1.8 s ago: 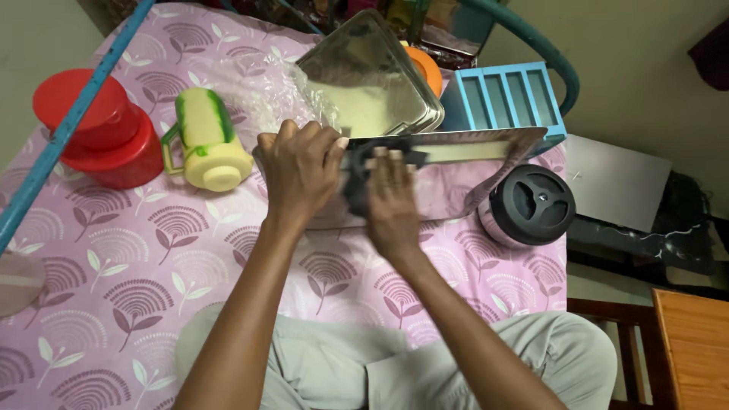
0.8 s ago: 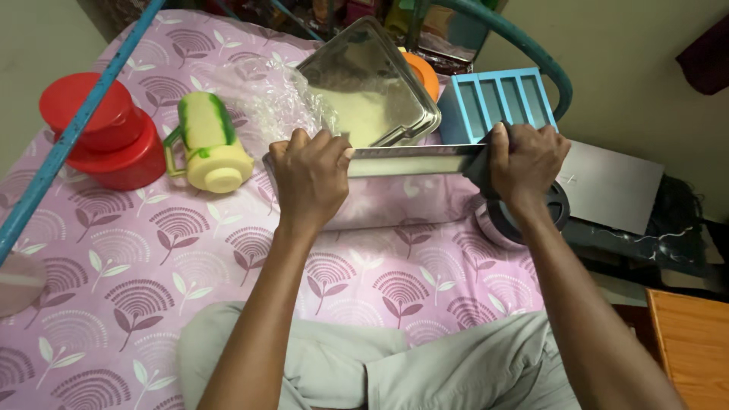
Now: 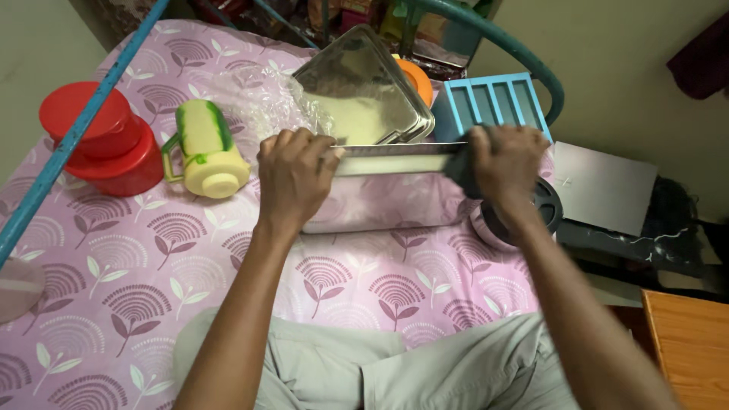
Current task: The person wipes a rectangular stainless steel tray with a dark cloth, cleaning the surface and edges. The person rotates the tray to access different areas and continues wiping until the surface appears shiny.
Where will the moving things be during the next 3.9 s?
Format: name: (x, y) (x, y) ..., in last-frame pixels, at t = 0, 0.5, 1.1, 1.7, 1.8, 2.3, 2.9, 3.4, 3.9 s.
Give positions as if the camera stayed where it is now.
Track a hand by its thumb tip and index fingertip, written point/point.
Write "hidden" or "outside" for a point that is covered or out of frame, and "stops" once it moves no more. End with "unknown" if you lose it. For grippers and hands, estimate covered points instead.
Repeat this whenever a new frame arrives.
rectangular steel tray with ridged rim: (399, 187) (386, 215) (377, 229) (359, 225) (350, 230) (359, 238) stops
dark cloth: (470, 165) (488, 175) (371, 225) (360, 251) (369, 264) (360, 288) (363, 279) (360, 268) (364, 264)
left hand: (336, 152)/(327, 141) (265, 175)/(277, 191) (255, 201)/(269, 229) (249, 193)/(259, 196) (249, 198)/(245, 195) (338, 258)/(341, 255) (326, 262)/(322, 266) (325, 264)/(309, 254) (328, 258)/(319, 252)
right hand: (473, 129)/(482, 136) (499, 138)/(504, 151) (355, 249)/(349, 225) (376, 240)/(367, 224) (395, 238)/(367, 235) (394, 268)/(367, 272) (418, 267)/(398, 263) (401, 257)/(407, 251) (404, 263)/(409, 255)

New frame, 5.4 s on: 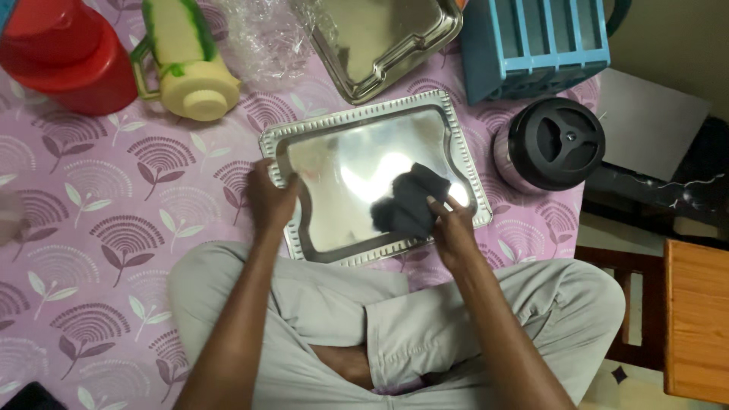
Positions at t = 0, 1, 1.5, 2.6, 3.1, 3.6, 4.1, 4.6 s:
dark cloth: (417, 200) (333, 209) (359, 137) (299, 239) (308, 252) (394, 142) (375, 126) (454, 176)
left hand: (299, 179)/(279, 167) (273, 178)/(273, 194) (276, 182)/(280, 198) (265, 171)/(278, 200) (271, 174)/(278, 197) (270, 168)/(277, 190) (276, 173)/(279, 196) (274, 167)/(276, 190)
right hand: (428, 201)/(430, 191) (325, 226)/(314, 194) (350, 140)/(349, 129) (305, 252)/(279, 225) (315, 270)/(284, 246) (376, 155)/(392, 123) (365, 132)/(361, 126) (440, 181)/(463, 159)

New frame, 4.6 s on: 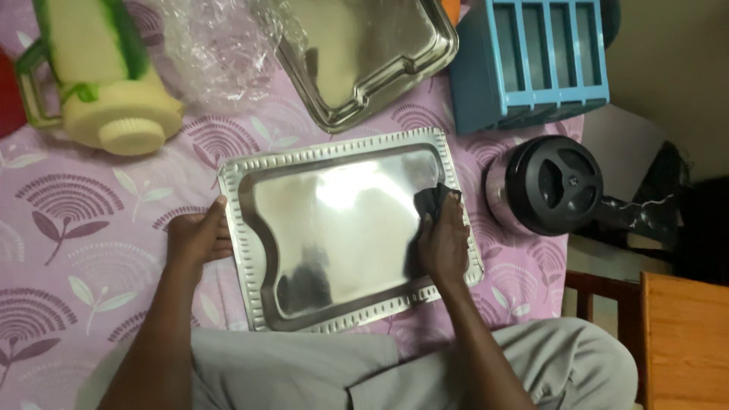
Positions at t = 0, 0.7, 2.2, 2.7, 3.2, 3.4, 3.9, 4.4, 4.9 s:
rectangular steel tray with ridged rim: (349, 231) (342, 212) (347, 218) (344, 216) (342, 219) (347, 219) (352, 217) (356, 214) (348, 212)
dark cloth: (439, 211) (313, 255) (343, 246) (389, 217) (282, 229) (263, 180) (429, 127) (236, 153) (261, 248)
left hand: (224, 200)/(227, 224) (227, 195)/(230, 208) (231, 197)/(229, 211) (230, 196)/(228, 210) (224, 194)/(222, 215) (228, 196)/(225, 217) (231, 193)/(230, 211) (222, 198)/(227, 214) (219, 189)/(224, 211)
right hand: (424, 216)/(448, 192) (313, 280)/(307, 244) (322, 243)/(350, 208) (364, 237)/(376, 208) (257, 265)/(264, 216) (246, 218)/(246, 173) (411, 136)/(418, 111) (220, 184)/(209, 147) (250, 288)/(234, 250)

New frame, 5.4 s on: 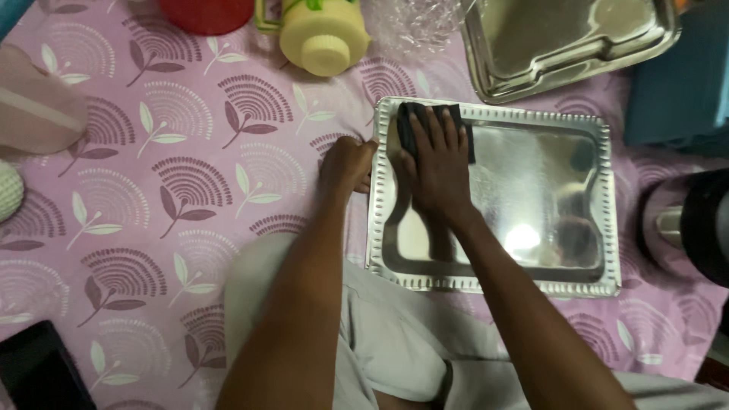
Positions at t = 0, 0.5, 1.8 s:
dark cloth: (435, 132) (490, 124) (575, 141)
right hand: (405, 154)/(416, 118) (474, 142)/(485, 113) (547, 151)/(563, 131)

